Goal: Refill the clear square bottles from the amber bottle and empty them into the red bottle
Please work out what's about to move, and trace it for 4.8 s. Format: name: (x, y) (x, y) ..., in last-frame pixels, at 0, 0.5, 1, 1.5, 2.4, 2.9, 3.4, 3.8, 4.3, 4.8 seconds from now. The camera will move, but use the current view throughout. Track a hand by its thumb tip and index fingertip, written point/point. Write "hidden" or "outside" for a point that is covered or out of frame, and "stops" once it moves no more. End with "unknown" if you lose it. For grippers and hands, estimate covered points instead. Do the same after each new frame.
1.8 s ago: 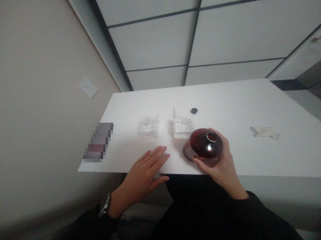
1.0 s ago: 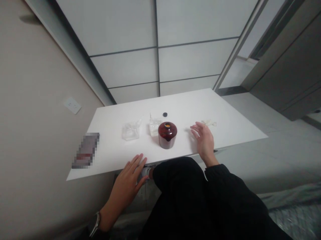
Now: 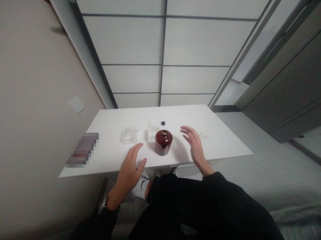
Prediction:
dark red round glass bottle: (163, 142) (166, 144) (164, 150) (168, 146) (161, 145) (158, 144) stops
clear square glass bottle: (153, 134) (153, 134) (154, 132) (154, 136) (146, 137) (142, 136) (142, 134) stops
left hand: (144, 157)/(143, 144) (154, 136)/(156, 123) (156, 137)/(153, 121) (157, 139)/(150, 123) (148, 141)/(146, 129) (147, 138)/(146, 129) (149, 139)/(149, 130) (148, 139)/(150, 131) (149, 138)/(153, 130) (151, 136)/(153, 131)
right hand: (186, 130)/(182, 127) (154, 148)/(163, 129) (157, 148)/(162, 132) (160, 149)/(168, 134) (156, 153)/(163, 135) (155, 153)/(160, 131) (155, 154)/(165, 127) stops

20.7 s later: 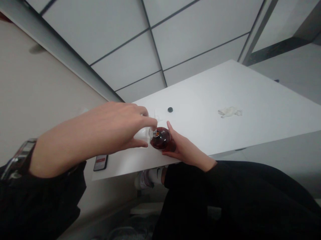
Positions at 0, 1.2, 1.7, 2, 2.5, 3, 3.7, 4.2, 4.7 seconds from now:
clear square glass bottle: (143, 134) hidden hidden hidden (152, 133) (154, 132) (156, 132) (157, 133) (150, 133)

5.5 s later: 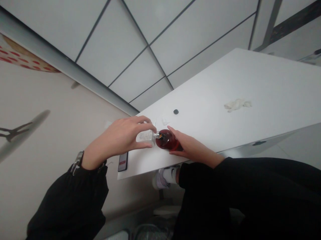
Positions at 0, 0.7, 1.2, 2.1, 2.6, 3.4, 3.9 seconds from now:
dark red round glass bottle: (168, 140) (168, 140) (168, 141) (171, 141) stops
clear square glass bottle: (145, 137) (146, 137) (144, 137) (156, 129) (157, 130) (156, 139) (156, 139)
left hand: (152, 145)/(154, 133) (154, 144)/(154, 132) (150, 144)/(151, 133) (158, 133)/(156, 121) (158, 137)/(150, 120) unknown
right hand: (169, 153)/(164, 127) (169, 154)/(165, 127) (169, 153)/(164, 129) (171, 153)/(169, 130) (172, 156)/(171, 129) unknown

